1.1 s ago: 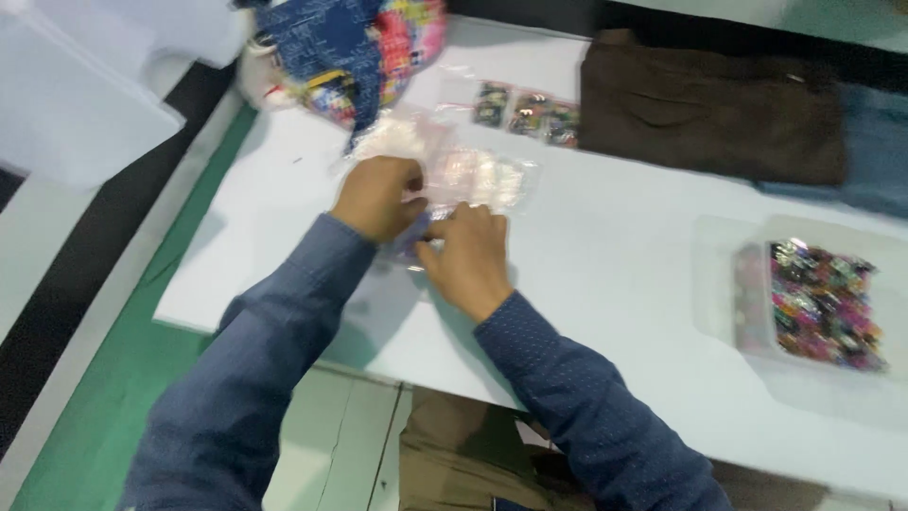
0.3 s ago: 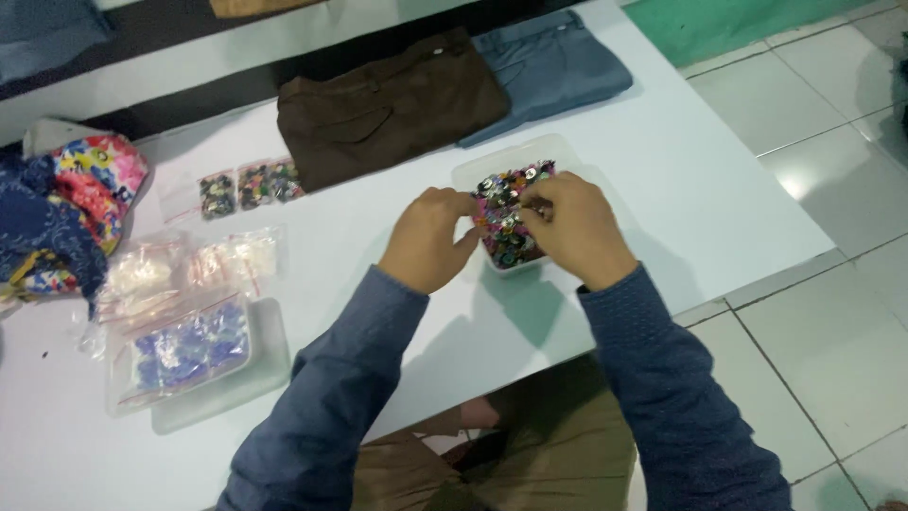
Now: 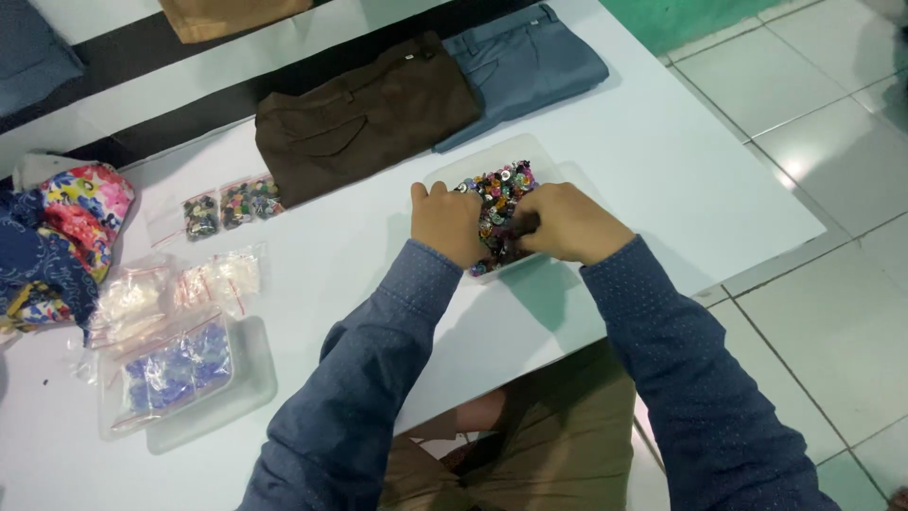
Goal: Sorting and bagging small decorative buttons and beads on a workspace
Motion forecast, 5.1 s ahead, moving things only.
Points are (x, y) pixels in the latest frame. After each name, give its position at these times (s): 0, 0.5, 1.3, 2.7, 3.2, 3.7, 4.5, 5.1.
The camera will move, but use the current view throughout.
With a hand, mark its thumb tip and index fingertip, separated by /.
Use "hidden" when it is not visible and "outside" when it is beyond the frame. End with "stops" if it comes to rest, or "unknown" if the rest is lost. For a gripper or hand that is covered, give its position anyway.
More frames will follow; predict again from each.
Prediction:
left hand: (484, 246)/(469, 217) (456, 206)/(457, 193) (441, 213)/(456, 208) (443, 217)/(460, 207) (433, 203)/(448, 189) (460, 227)/(462, 224) (471, 215)/(483, 177) (479, 226)/(488, 193)
right hand: (521, 239)/(518, 227) (516, 213)/(510, 195) (478, 233)/(471, 219) (507, 200)/(506, 203) (494, 224)/(483, 215) (505, 223)/(493, 221) (509, 209)/(503, 190) (513, 228)/(506, 211)

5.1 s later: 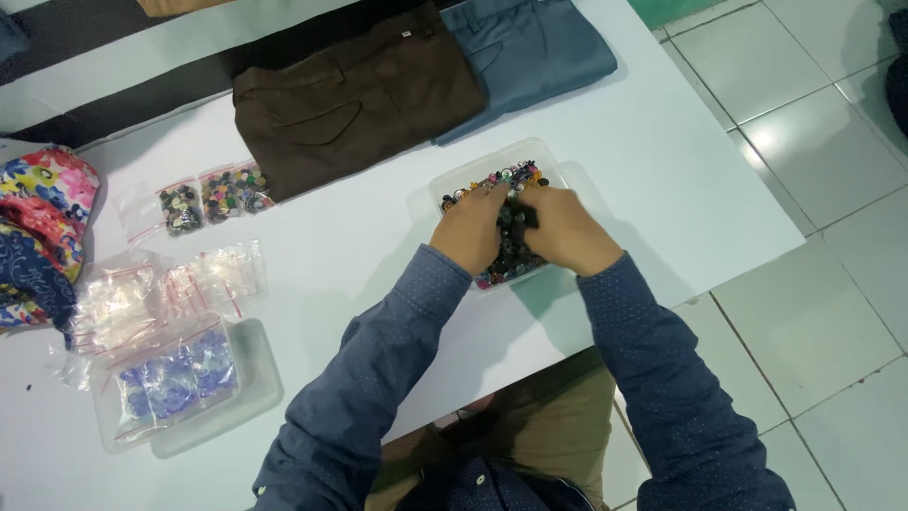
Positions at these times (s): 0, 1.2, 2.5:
small bunch of dark buttons: hidden (473, 209) (492, 186)
left hand: (492, 225)/(501, 190) (445, 201)/(472, 189) (486, 191)/(500, 181)
right hand: (526, 228)/(518, 208) (495, 220)/(485, 205) (497, 201)/(488, 164)

